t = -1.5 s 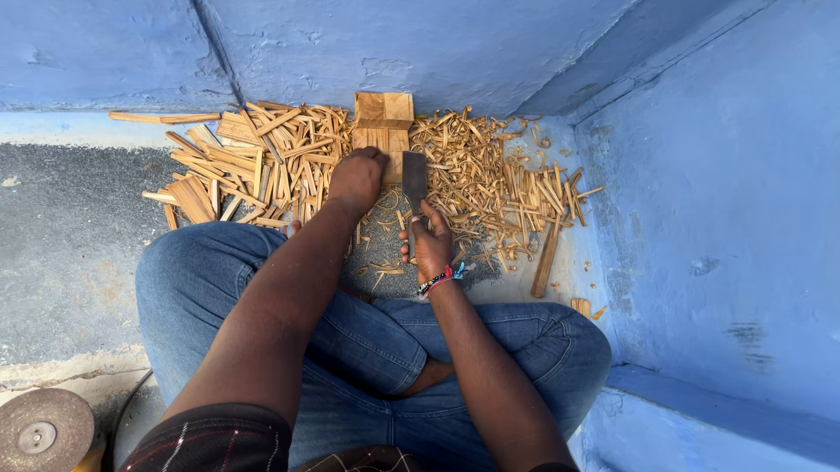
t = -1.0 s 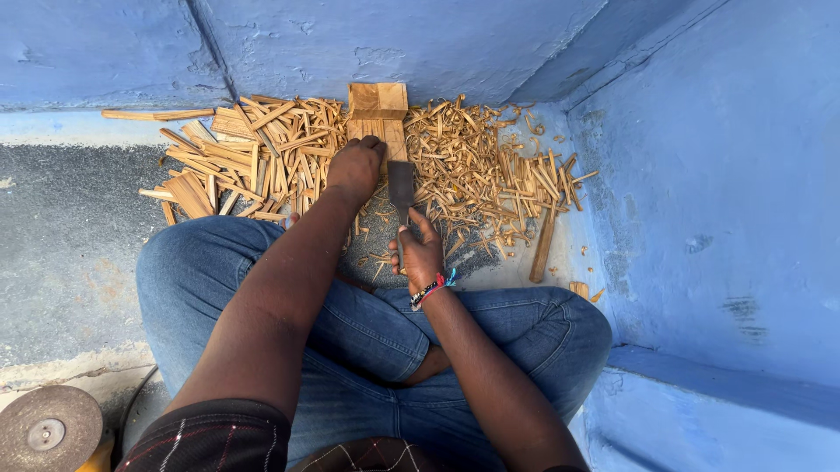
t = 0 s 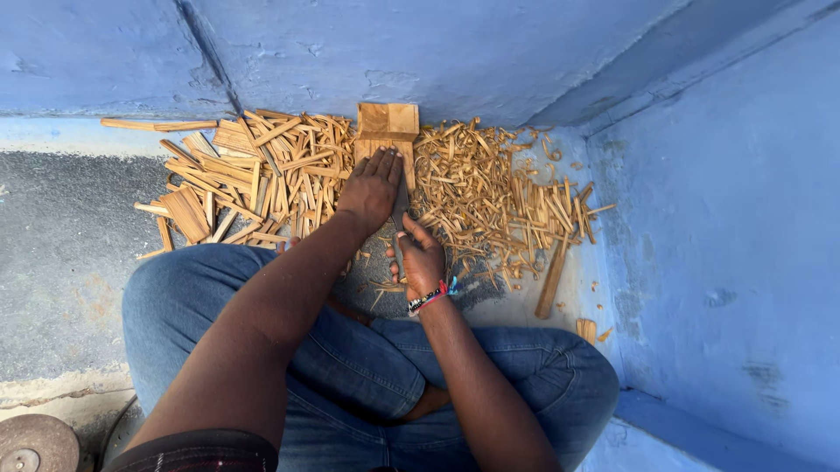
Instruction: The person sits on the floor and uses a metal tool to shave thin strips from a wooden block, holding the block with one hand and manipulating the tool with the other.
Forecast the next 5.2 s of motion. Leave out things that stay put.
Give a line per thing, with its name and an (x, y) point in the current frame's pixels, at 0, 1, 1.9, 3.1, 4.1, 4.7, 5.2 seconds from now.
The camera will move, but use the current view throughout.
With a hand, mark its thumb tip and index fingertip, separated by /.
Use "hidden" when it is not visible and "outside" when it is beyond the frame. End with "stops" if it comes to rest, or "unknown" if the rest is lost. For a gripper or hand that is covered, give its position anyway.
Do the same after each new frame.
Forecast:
flat metal chisel: (400, 210) (438, 182) (421, 202) (383, 207) (412, 209) (411, 210) (417, 217)
left hand: (388, 186)/(397, 151) (380, 186)/(381, 148) (391, 177)/(391, 171) (368, 186)/(376, 159) (383, 184)/(386, 173) (389, 178)/(391, 168) (386, 175)/(397, 162)
right hand: (398, 233)/(403, 215) (438, 200)/(446, 183) (421, 229)/(427, 211) (391, 234)/(390, 218) (414, 234)/(419, 217) (413, 235)/(419, 217) (418, 243)/(422, 225)

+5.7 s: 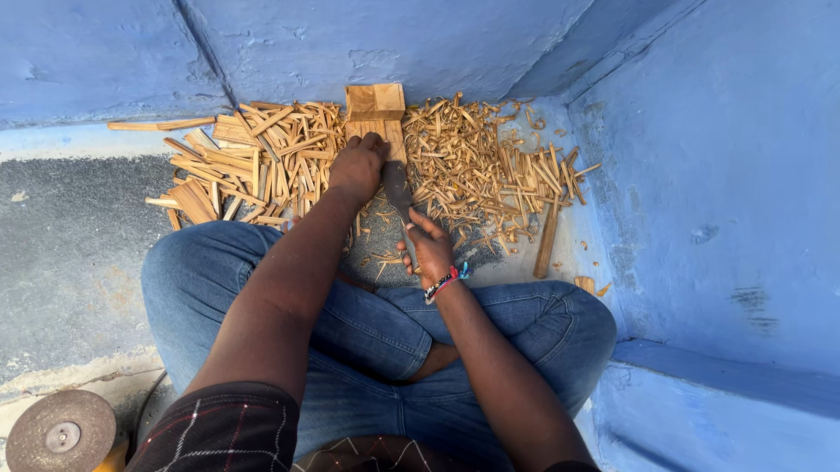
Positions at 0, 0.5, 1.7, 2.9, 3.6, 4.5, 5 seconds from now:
flat metal chisel: (399, 202) (396, 197) (414, 163) (403, 194) (390, 193) (389, 191) (381, 164)
left hand: (375, 165)/(387, 143) (390, 181)/(383, 151) (358, 169)/(360, 164) (362, 167)/(373, 147) (377, 179)/(372, 145) (383, 176)/(384, 145) (381, 177)/(384, 156)
right hand: (407, 226)/(408, 211) (396, 219)/(396, 204) (414, 190)/(420, 173) (406, 220)/(410, 202) (392, 218)/(393, 200) (387, 203)/(388, 190) (386, 192)/(385, 177)

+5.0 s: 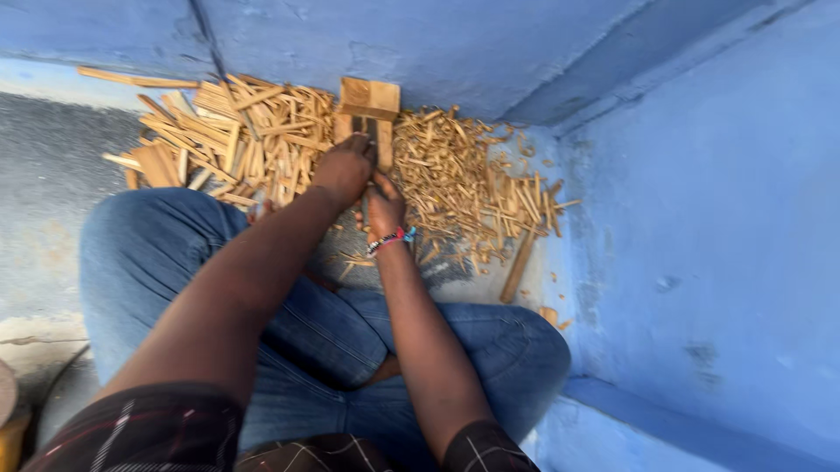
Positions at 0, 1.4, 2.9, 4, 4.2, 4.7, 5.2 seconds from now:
flat metal chisel: (367, 157) (385, 192) (372, 180) (366, 153) (425, 148) (411, 174) (369, 179)
left hand: (365, 169)/(371, 149) (352, 157)/(363, 142) (363, 159)/(370, 138) (338, 151)/(339, 112) (351, 151)/(355, 126) (351, 164)/(358, 151) (366, 82)/(370, 109)
right hand: (368, 186)/(370, 171) (383, 217)/(392, 201) (370, 200)/(375, 187) (366, 174)/(371, 160) (412, 179)/(426, 166) (403, 201)/(412, 186) (367, 204)/(377, 187)

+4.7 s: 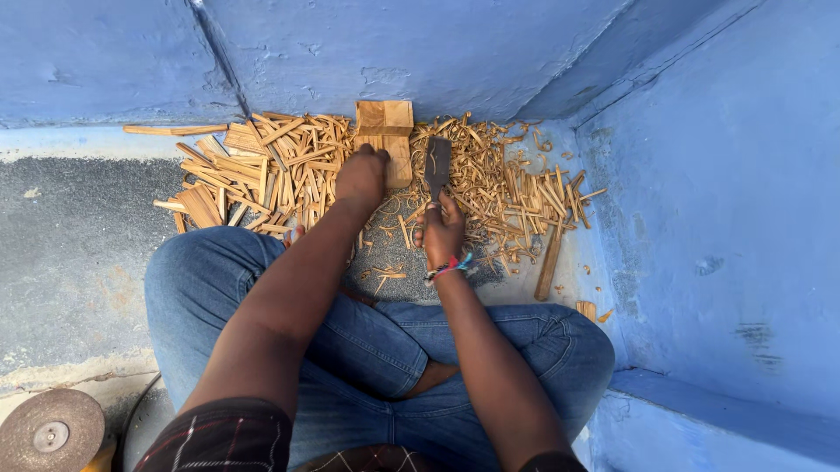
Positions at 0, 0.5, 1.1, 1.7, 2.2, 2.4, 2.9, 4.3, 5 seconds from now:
flat metal chisel: (436, 180) (395, 189) (405, 210) (423, 174) (428, 183) (425, 185) (422, 184) (397, 193) (409, 174)
short thin wooden stick: hidden (400, 132) (449, 151) (388, 147) hidden hidden hidden hidden hidden
left hand: (377, 176)/(382, 163) (388, 95)/(394, 120) (456, 171)/(444, 152) (401, 148)/(387, 134) (391, 193)/(390, 173) (389, 190)/(392, 171) (382, 177)/(396, 153) (384, 165)/(388, 156) (367, 148)/(368, 137)
right hand: (431, 207)/(438, 191) (395, 213)/(403, 196) (398, 218)/(405, 204) (420, 203)/(428, 189) (422, 211)/(431, 196) (420, 210)/(428, 197) (416, 209)/(422, 198) (394, 219)/(401, 202) (413, 189)/(414, 173)

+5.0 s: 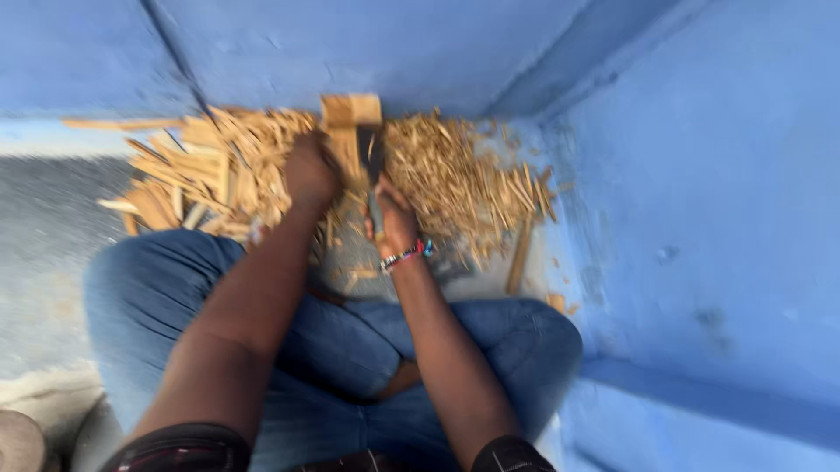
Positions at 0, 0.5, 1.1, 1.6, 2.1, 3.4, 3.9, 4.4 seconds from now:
flat metal chisel: (373, 170) (388, 181) (378, 187) (368, 192) (367, 182) (361, 177) (362, 179) (411, 152)
left hand: (325, 146)/(325, 134) (342, 166)/(354, 149) (343, 161)/(347, 145) (339, 164)/(348, 143) (343, 161)/(351, 144) (359, 188)/(353, 150) (357, 181)/(355, 144) (360, 166)/(358, 137)
right hand: (377, 186)/(378, 169) (385, 210)/(393, 190) (378, 215)/(385, 195) (377, 217)/(378, 200) (374, 206)/(374, 191) (362, 197)/(363, 183) (364, 194)/(364, 182) (403, 182)/(414, 166)

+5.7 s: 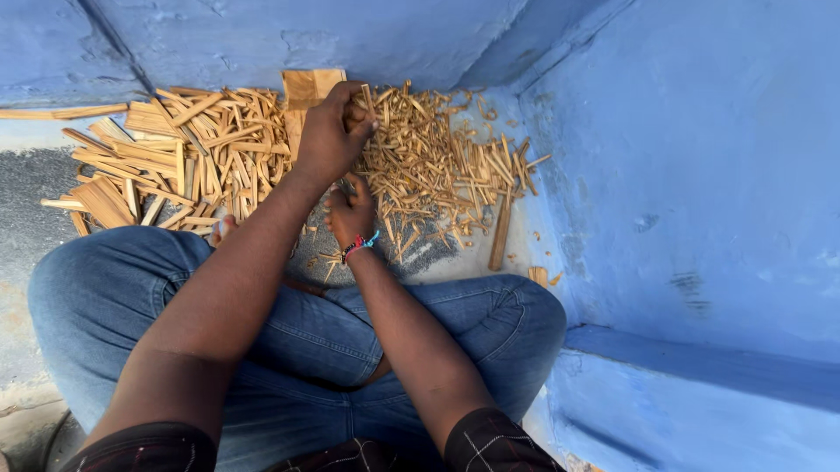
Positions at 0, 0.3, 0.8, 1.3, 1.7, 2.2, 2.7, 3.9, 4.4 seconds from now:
flat metal chisel: hidden (341, 150) (347, 146) (368, 148) (387, 149) (351, 161) (349, 163) (340, 169) (344, 175)
short thin wooden stick: (369, 102) (403, 166) hidden hidden hidden hidden hidden hidden hidden
narrow wooden strip: hidden hidden hidden hidden hidden hidden hidden (163, 96) (275, 118)
left hand: (371, 125)/(362, 97) (402, 182)/(397, 167) (423, 199)/(426, 154) (247, 170)/(224, 137) (288, 164)/(272, 121) (267, 160)/(252, 141) (280, 149)/(281, 141) (161, 104)/(147, 101) (265, 114)/(265, 107)
right hand: (334, 189)/(342, 175) (326, 197)/(337, 178) (330, 200)/(343, 184) (355, 188)/(367, 172) (364, 182)/(373, 172) (353, 198)/(355, 184) (340, 206)/(349, 197) stops

